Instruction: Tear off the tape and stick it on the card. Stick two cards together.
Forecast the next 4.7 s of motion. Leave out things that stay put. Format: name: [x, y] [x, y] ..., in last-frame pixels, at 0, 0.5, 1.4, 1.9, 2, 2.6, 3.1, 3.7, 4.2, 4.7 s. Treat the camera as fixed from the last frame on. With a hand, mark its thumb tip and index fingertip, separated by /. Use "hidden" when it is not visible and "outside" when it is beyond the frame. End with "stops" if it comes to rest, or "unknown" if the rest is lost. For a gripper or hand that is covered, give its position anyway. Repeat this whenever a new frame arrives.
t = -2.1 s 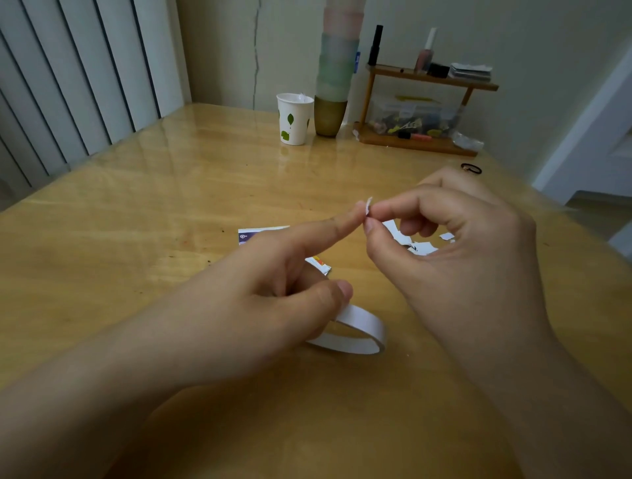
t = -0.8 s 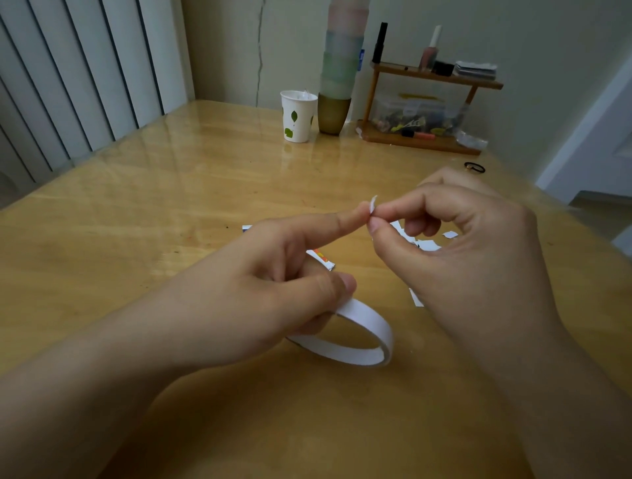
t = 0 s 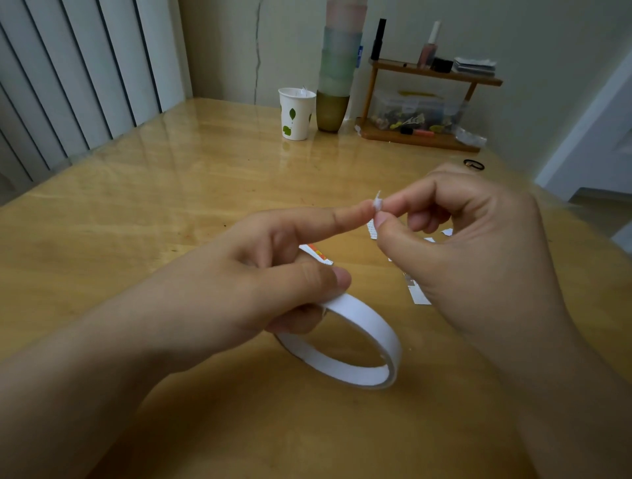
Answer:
white double-sided tape roll: [339, 338] [337, 329] [332, 327] [333, 334] [332, 335] [335, 342] [332, 342] [324, 276] [319, 253] [261, 216]
card with photo and printed text on reverse: [409, 271] [409, 271] [409, 271] [409, 271] [409, 271] [409, 271] [409, 271] [409, 271] [430, 253] [340, 325]
small white tape backing piece: [378, 201] [381, 201] [456, 238] [463, 245] [463, 245] hidden hidden hidden hidden hidden
small clear piece of adhesive tape: hidden [371, 202] [367, 211] [370, 216] [370, 216] [365, 226] hidden hidden hidden hidden
left hand: [350, 280]/[404, 205] [339, 270]/[402, 205] [335, 267]/[383, 219] [334, 272]/[385, 226] [334, 271]/[386, 227] [337, 276]/[389, 241] [339, 279]/[374, 268] [317, 215]/[345, 172] [312, 219]/[344, 186] [328, 289]/[322, 282]
right hand: [370, 215]/[371, 221] [372, 212]/[376, 224] [458, 231]/[459, 241] [474, 232]/[470, 241] [465, 210]/[455, 212] [368, 227]/[356, 219] [386, 223]/[356, 263] [445, 203]/[445, 193] [400, 265]/[421, 198] [325, 332]/[316, 195]

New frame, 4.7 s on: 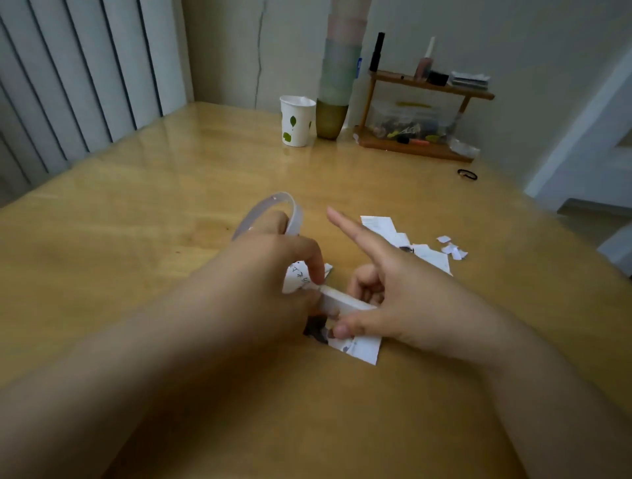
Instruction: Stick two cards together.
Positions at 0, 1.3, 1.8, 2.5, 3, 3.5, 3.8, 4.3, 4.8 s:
white double-sided tape roll: [267, 221] [253, 249] [255, 250] [261, 251] stops
card with photo and printed text on reverse: [345, 324] [318, 330] [323, 329] [323, 327] [325, 326] [335, 320] stops
white card with blue corner picture: hidden [414, 263] [414, 263] [414, 263] [414, 263] [427, 274] [420, 267] [411, 259] [409, 260]
left hand: [329, 291]/[324, 285] [315, 307]/[303, 312] [329, 317]/[298, 313] [331, 320]/[301, 314] [314, 332]/[300, 313] [333, 325]/[312, 298] [333, 327]/[313, 300] [330, 323]/[312, 300] [331, 321]/[315, 296]
right hand: [325, 333]/[320, 202] [339, 304]/[309, 325] [349, 303]/[312, 330] [367, 285]/[317, 291] [357, 304]/[320, 314] [402, 271]/[434, 266] [401, 280]/[423, 267] [395, 258]/[388, 207] [386, 258]/[379, 217]

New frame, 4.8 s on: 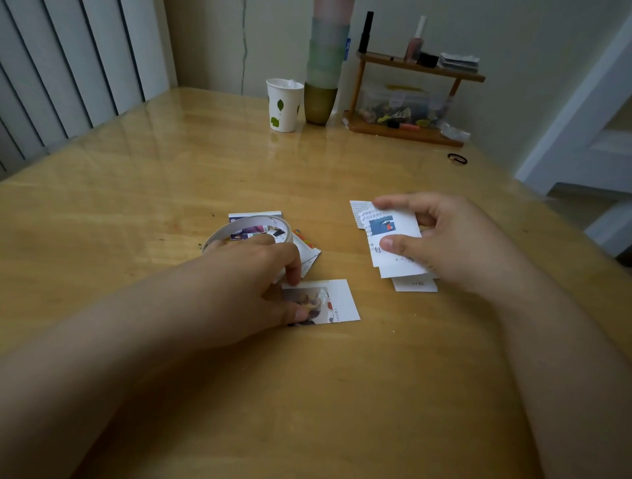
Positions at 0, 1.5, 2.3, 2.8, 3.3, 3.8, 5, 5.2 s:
card with photo and printed text on reverse: [320, 302] [344, 314] [347, 316] [350, 314] [351, 315] [352, 315] hidden hidden
white card with blue corner picture: [397, 242] [335, 290] [330, 293] [330, 294] stops
left hand: [319, 304]/[302, 280] [310, 292]/[307, 273] [280, 267]/[292, 267] [310, 287]/[306, 274] [319, 295]/[304, 276] stops
right hand: [374, 241]/[367, 199] [326, 268]/[345, 284] [326, 269]/[345, 289] [326, 269]/[343, 290] [329, 272]/[345, 288] [331, 273]/[349, 288] [338, 284]/[352, 288] [338, 284]/[352, 289]

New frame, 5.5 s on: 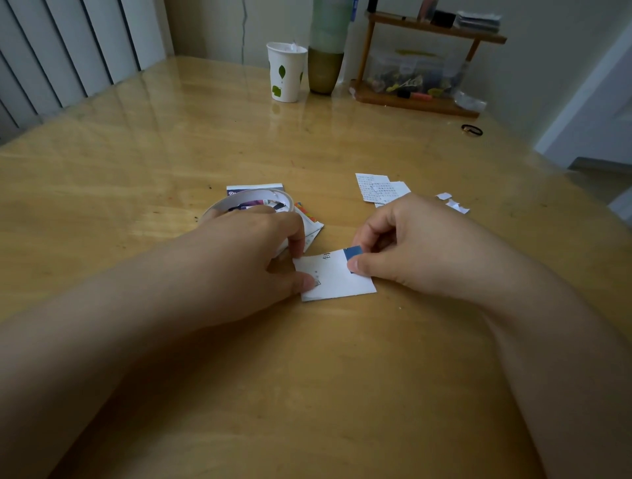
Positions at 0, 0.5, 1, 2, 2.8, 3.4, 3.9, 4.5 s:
white double-sided tape roll: [250, 208] [247, 205] [258, 157] [256, 145] [258, 147] [272, 155] [239, 98] [265, 191]
white card with blue corner picture: [334, 275] [334, 272] [332, 196] [327, 178] [331, 179] [342, 187] [348, 176] hidden
left hand: [320, 269]/[305, 250] [324, 266]/[307, 243] [304, 178]/[297, 188] [297, 167]/[285, 186] [304, 171]/[286, 191] [318, 175]/[300, 202] [311, 190]/[333, 131] [319, 173]/[291, 212]
right hand: [341, 262]/[357, 266] [340, 258]/[356, 261] [349, 188]/[361, 196] [352, 161]/[375, 161] [362, 156]/[385, 155] [318, 185]/[317, 192] [366, 165]/[392, 192] [350, 142]/[345, 188]

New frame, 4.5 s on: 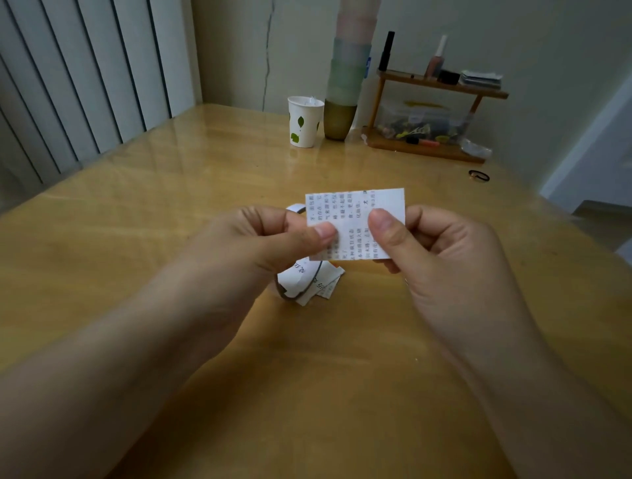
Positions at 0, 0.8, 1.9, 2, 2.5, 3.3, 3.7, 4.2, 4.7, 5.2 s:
white double-sided tape roll: [296, 252] [295, 219] [274, 238] [274, 239] [275, 242] [273, 241] [268, 241] stops
card with photo and printed text on reverse: [355, 225] [352, 249] [337, 325] [340, 321] [338, 321] [337, 322] [335, 322] [337, 322] [343, 321] [336, 321]
left hand: [344, 236]/[319, 273] [347, 245]/[320, 275] [337, 320]/[319, 299] [334, 320]/[319, 298] [336, 316]/[321, 296] [336, 319]/[322, 295] [341, 323]/[322, 284] [343, 330]/[322, 287] [342, 328]/[324, 285] [341, 324]/[327, 274]
right hand: [372, 208]/[365, 246] [355, 232]/[348, 253] [314, 311]/[335, 322] [337, 317]/[359, 325] [338, 314]/[357, 322] [326, 323]/[348, 329] [325, 323]/[347, 331] [325, 322]/[350, 331] [349, 304]/[364, 287] [339, 337]/[352, 310]

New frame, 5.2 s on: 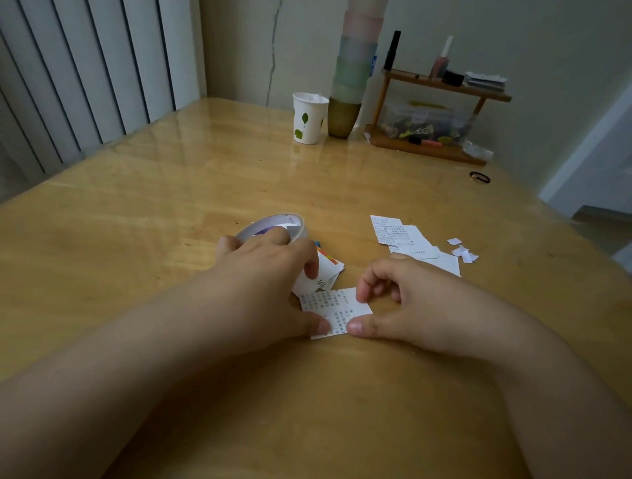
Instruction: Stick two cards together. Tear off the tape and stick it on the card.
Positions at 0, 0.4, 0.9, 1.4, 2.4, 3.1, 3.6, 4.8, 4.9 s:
white double-sided tape roll: [270, 233] [269, 234] [296, 224] [325, 231] [333, 208] [328, 208] [329, 213] [351, 267] [355, 270]
card with photo and printed text on reverse: [337, 312] [337, 312] [336, 266] [358, 300] stops
left hand: [341, 317]/[328, 267] [341, 313]/[332, 252] [306, 219]/[314, 178] [340, 236]/[354, 192] [352, 234]/[356, 257] [354, 233]/[355, 253] [341, 227]/[340, 268] [356, 250]/[360, 277] [356, 253]/[366, 278]
right hand: [338, 329]/[352, 303] [338, 327]/[348, 290] [338, 260]/[349, 239] [350, 229]/[339, 191] [352, 222]/[353, 190] [349, 225]/[356, 168] [343, 235]/[349, 239] [348, 245]/[349, 244] [349, 251]/[350, 248]

